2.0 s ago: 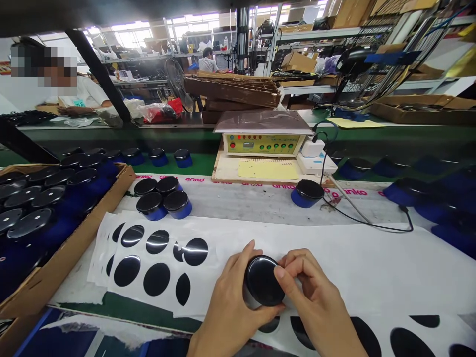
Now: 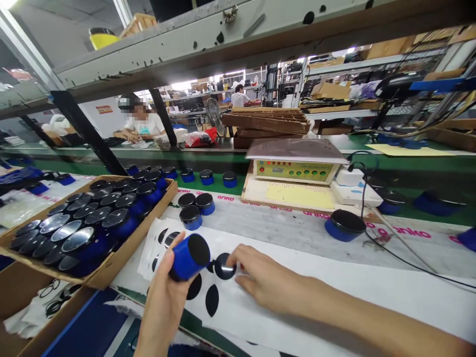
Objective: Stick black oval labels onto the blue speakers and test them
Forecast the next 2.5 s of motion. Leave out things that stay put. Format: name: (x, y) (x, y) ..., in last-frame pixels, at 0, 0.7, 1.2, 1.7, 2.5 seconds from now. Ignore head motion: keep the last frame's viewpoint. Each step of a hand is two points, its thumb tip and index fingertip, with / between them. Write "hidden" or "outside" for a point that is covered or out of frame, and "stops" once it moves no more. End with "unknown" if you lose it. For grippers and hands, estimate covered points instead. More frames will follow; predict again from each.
blue speaker with black top: (190, 256) (189, 254) (190, 255) (278, 320) (285, 319)
black oval label: (225, 266) (220, 268) (224, 271) (308, 314) (286, 315)
left hand: (173, 245)/(180, 232) (182, 242)/(199, 237) (184, 244)/(201, 241) (284, 336)/(270, 269) (300, 344)/(278, 280)
right hand: (243, 280)/(231, 274) (225, 278)/(216, 268) (225, 272)/(217, 273) (324, 293)/(334, 317) (300, 296)/(307, 322)

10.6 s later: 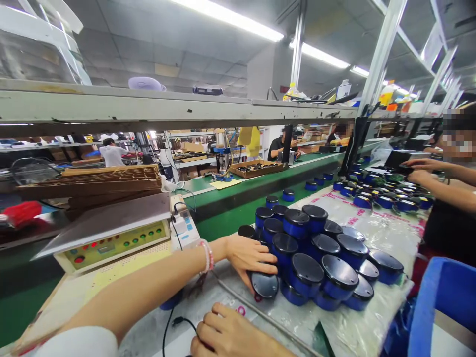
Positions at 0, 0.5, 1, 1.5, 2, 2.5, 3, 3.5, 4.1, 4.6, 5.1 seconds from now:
blue speaker with black top: (171, 298) (171, 298) (171, 298) (164, 290) (110, 341) outside outside (109, 327) (157, 288) stops
blue speaker with black top: (264, 284) (248, 260) hidden hidden hidden hidden hidden hidden hidden hidden hidden
black charging cable: (170, 319) (207, 300) (180, 308) stops
left hand: (253, 298)/(273, 271) (128, 255)/(145, 236) outside outside outside/(28, 344) outside/(50, 332) outside outside/(30, 337) outside outside outside
right hand: (196, 337)/(197, 345) (243, 291)/(231, 289) outside (150, 311)/(147, 280) outside/(90, 321) outside outside (100, 346)/(87, 310) unknown

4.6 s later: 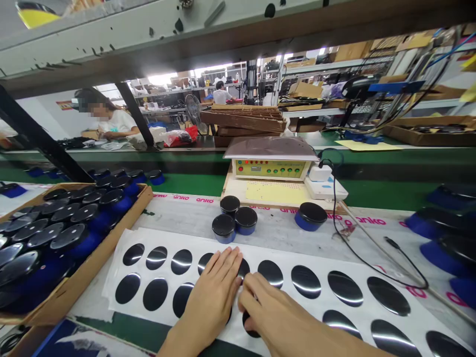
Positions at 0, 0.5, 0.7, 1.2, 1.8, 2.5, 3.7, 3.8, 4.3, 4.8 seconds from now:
blue speaker with black top: (224, 228) (224, 236) (260, 299) (265, 304) (265, 304) (267, 300) (305, 253) (305, 277) (320, 299) (316, 299)
black oval label: (251, 322) (291, 306) (283, 297) (267, 299) (266, 299) (268, 297) hidden hidden hidden hidden
left hand: (234, 280)/(247, 256) (236, 245)/(224, 220) (271, 320)/(256, 267) (278, 329)/(255, 262) (278, 325)/(257, 264) (276, 327)/(274, 282) (292, 295)/(278, 242) (306, 311)/(276, 244) (304, 312)/(289, 267) (293, 302)/(299, 281)
right hand: (258, 316)/(250, 320) (309, 279)/(317, 304) (300, 279)/(308, 304) (280, 283)/(288, 305) (278, 283)/(288, 304) (289, 279)/(292, 295) (320, 244)/(301, 226) (332, 280)/(311, 253) (379, 326)/(344, 263) (349, 315)/(334, 271)

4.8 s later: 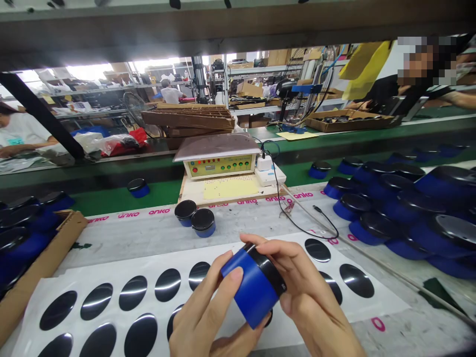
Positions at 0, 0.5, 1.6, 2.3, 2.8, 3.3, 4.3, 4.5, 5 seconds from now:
blue speaker with black top: (254, 285) (247, 286) (247, 282) (231, 280) (227, 276) (229, 275) (227, 275) stops
left hand: (242, 293)/(239, 273) (233, 303)/(219, 262) (239, 302)/(222, 260) (229, 295)/(219, 248) (220, 290)/(219, 253) (219, 290)/(221, 253) (225, 293)/(204, 246) (228, 289)/(201, 244) (230, 291)/(207, 246)
right hand: (277, 289)/(261, 255) (282, 302)/(249, 241) (277, 290)/(250, 242) (238, 277)/(224, 237) (202, 187)/(202, 182) (202, 186)/(202, 181) (200, 195)/(200, 198) (226, 260)/(223, 271) (222, 259)/(218, 255)

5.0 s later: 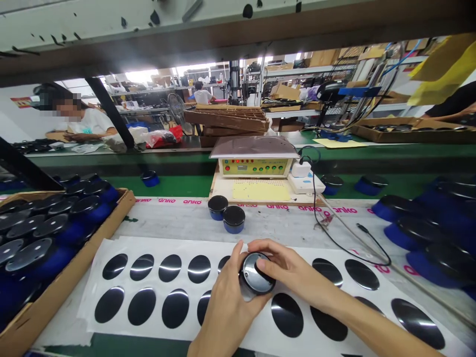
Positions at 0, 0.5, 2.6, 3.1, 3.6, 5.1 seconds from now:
blue speaker with black top: (257, 275) (256, 276) (44, 249) hidden hidden hidden
blue speaker with black top: (234, 219) (234, 219) (234, 219) (234, 219) (234, 219) (274, 294)
black oval label: (292, 272) (292, 272) (292, 272) (292, 272) (292, 272) (280, 296)
left hand: (259, 291)/(240, 241) (259, 290)/(244, 246) (58, 262)/(21, 231) unknown
right hand: (258, 257)/(252, 252) (274, 279)/(258, 276) unknown

